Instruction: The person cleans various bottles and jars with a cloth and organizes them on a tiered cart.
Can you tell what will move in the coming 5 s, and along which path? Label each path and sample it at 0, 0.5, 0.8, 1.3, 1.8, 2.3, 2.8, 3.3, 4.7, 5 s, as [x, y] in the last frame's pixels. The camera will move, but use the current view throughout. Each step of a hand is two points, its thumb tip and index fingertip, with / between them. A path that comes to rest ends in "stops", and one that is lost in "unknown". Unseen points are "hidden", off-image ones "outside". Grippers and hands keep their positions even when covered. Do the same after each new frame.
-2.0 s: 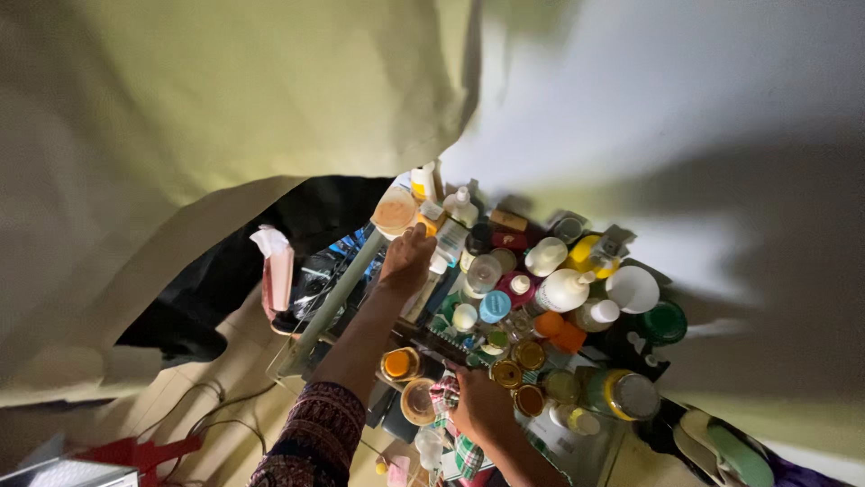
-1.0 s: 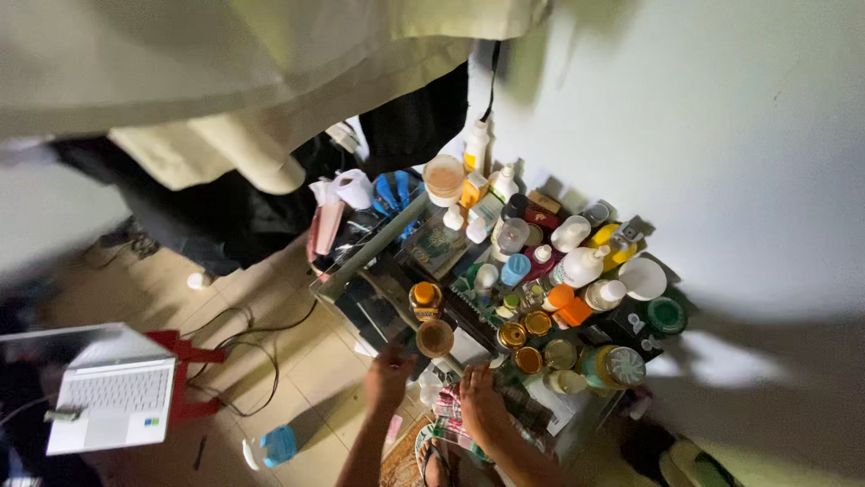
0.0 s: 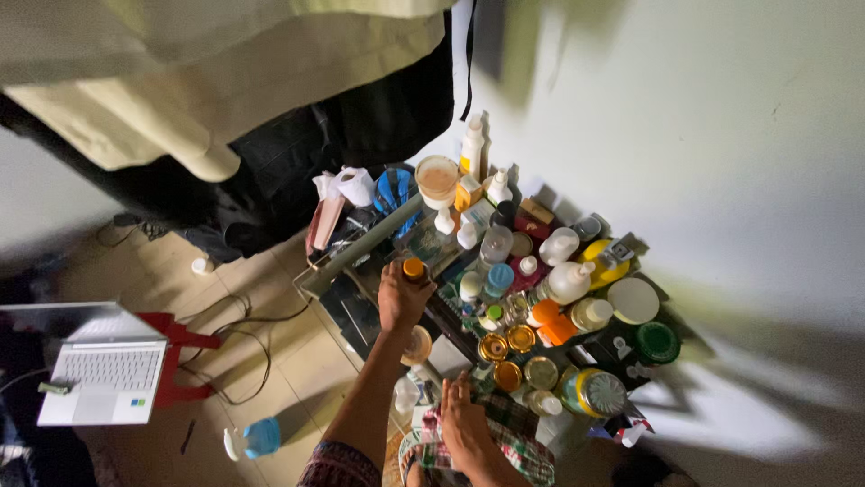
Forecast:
checkered cloth: [507, 444] [500, 436] [503, 434] [503, 433] [503, 432] [443, 427] [474, 466] outside outside outside
brown bottle with orange cap: [414, 273] [387, 204] [393, 207] [398, 214] [398, 214] [398, 214] [398, 214] [398, 214] hidden hidden
small round jar with tan lid: [416, 346] [416, 346] [416, 346] [389, 306] [377, 243] [377, 243] [377, 243] [377, 243] hidden hidden
left hand: [432, 285]/[408, 261] [411, 215]/[382, 199] [414, 230]/[372, 195] [385, 302]/[384, 303] [378, 282]/[377, 282] outside/[439, 464] outside outside outside outside
right hand: [452, 410]/[451, 377] [454, 413]/[453, 382] [453, 414]/[452, 383] [457, 417]/[456, 386] [461, 410]/[457, 378] [466, 428]/[454, 395] [500, 471]/[477, 451] outside/[467, 476] outside outside

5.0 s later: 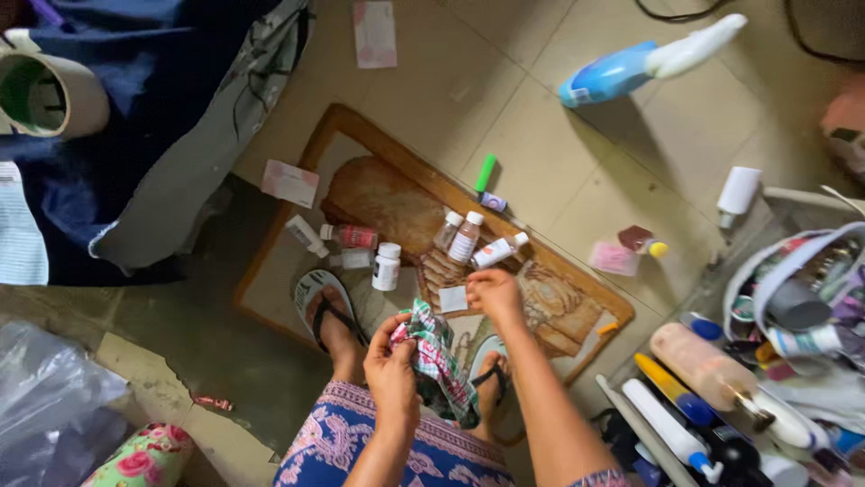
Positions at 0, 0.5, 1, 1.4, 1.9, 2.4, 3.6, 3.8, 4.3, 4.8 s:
checkered cloth: [435, 354] [429, 308] [458, 312] [451, 303] [399, 291] [398, 308] [302, 299] [300, 299] [308, 301] [313, 303]
red-label ginseng bottle: [465, 238] [478, 232] [473, 253] [411, 256] [332, 253] [331, 248] [216, 280] [213, 283] [225, 280] [231, 279]
red-label ginseng bottle: [351, 235] [351, 235] [351, 235] [351, 235] [409, 203] [412, 227] [316, 258] [310, 260] [322, 258] [324, 258]
white pill bottle: [387, 266] [387, 266] [387, 266] [387, 266] hidden hidden [418, 245] [423, 235] [419, 228] [419, 228]
small clear bottle: [351, 258] [351, 258] [351, 258] [351, 258] [351, 258] [351, 258] [351, 258] [351, 258] [377, 237] [407, 211]
left hand: [412, 342]/[406, 318] [408, 308]/[410, 288] [430, 284]/[438, 277] [431, 270]/[424, 257] [352, 266]/[360, 263] [367, 260]/[365, 241] [267, 275]/[244, 269] [263, 276]/[243, 272] [271, 272]/[256, 271] [278, 274]/[261, 271]
right hand: [473, 283]/[471, 280] [467, 240]/[488, 232] [498, 256]/[466, 229] [447, 228]/[430, 215] [398, 216]/[408, 199] [379, 264]/[390, 216] [417, 251]/[443, 240] [426, 245]/[447, 236] [408, 239]/[404, 227] [377, 228]/[375, 206]

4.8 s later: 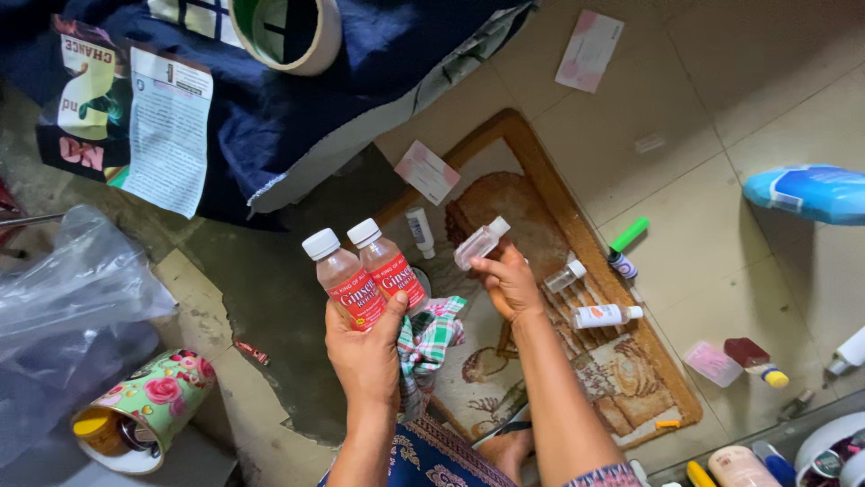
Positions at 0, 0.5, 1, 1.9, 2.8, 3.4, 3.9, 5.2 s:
checkered cloth: [428, 341] [424, 346] [425, 338] outside hidden hidden outside outside
red-label ginseng bottle: [347, 283] [339, 289] [342, 284] [503, 348] hidden hidden outside outside
red-label ginseng bottle: [387, 266] [380, 271] [381, 268] [580, 359] hidden outside outside outside
small clear bottle: [480, 243] [480, 240] [525, 270] [779, 443] hidden hidden outside outside
slim white bottle: [420, 231] [420, 231] [443, 217] [797, 469] hidden hidden outside outside
left hand: [400, 293]/[371, 280] [393, 296]/[364, 286] [393, 292]/[369, 284] [595, 453]/[541, 353] unknown
right hand: [476, 261]/[477, 235] [460, 252]/[475, 239] [442, 246]/[439, 237] [723, 461]/[724, 385] unknown

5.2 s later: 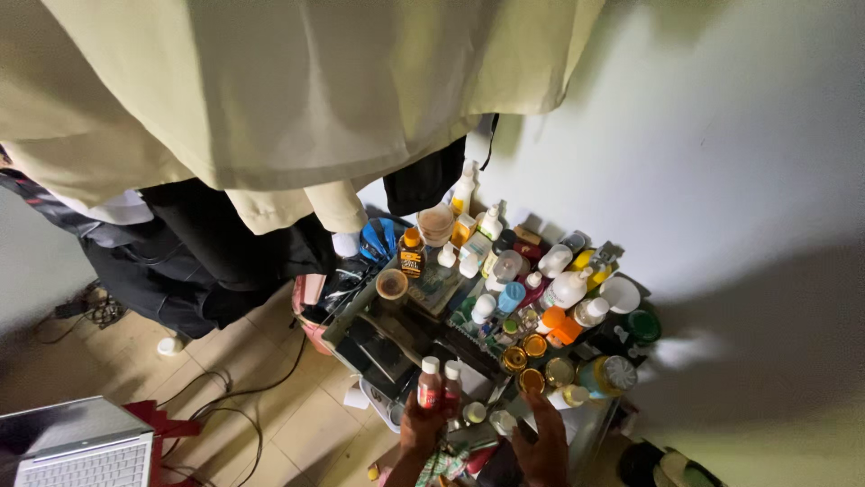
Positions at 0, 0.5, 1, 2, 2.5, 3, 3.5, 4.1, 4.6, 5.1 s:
checkered cloth: [439, 468] [433, 463] [430, 457] [502, 426] [542, 389] [530, 359] [539, 315] [513, 313] stops
red-label ginseng bottle: [428, 384] [424, 381] [386, 386] [492, 438] [586, 426] [545, 386] [426, 345] [440, 266] stops
red-label ginseng bottle: [451, 387] [461, 385] hidden hidden hidden [470, 372] [470, 372] [470, 372] [470, 372] [471, 362]
left hand: [447, 410]/[435, 384] [447, 403]/[433, 383] [391, 406]/[409, 402] [464, 420]/[438, 385] [527, 398]/[511, 364] [512, 349]/[491, 321] [441, 339]/[434, 342] [448, 280]/[437, 265] [448, 280]/[430, 254] [470, 373]/[468, 345]
right hand: [515, 428]/[531, 390] [463, 386]/[464, 365] [434, 427]/[444, 386] [497, 387]/[469, 397] [548, 392]/[526, 369] [537, 365]/[519, 343] [555, 328]/[552, 303] [525, 337]/[530, 312] stops

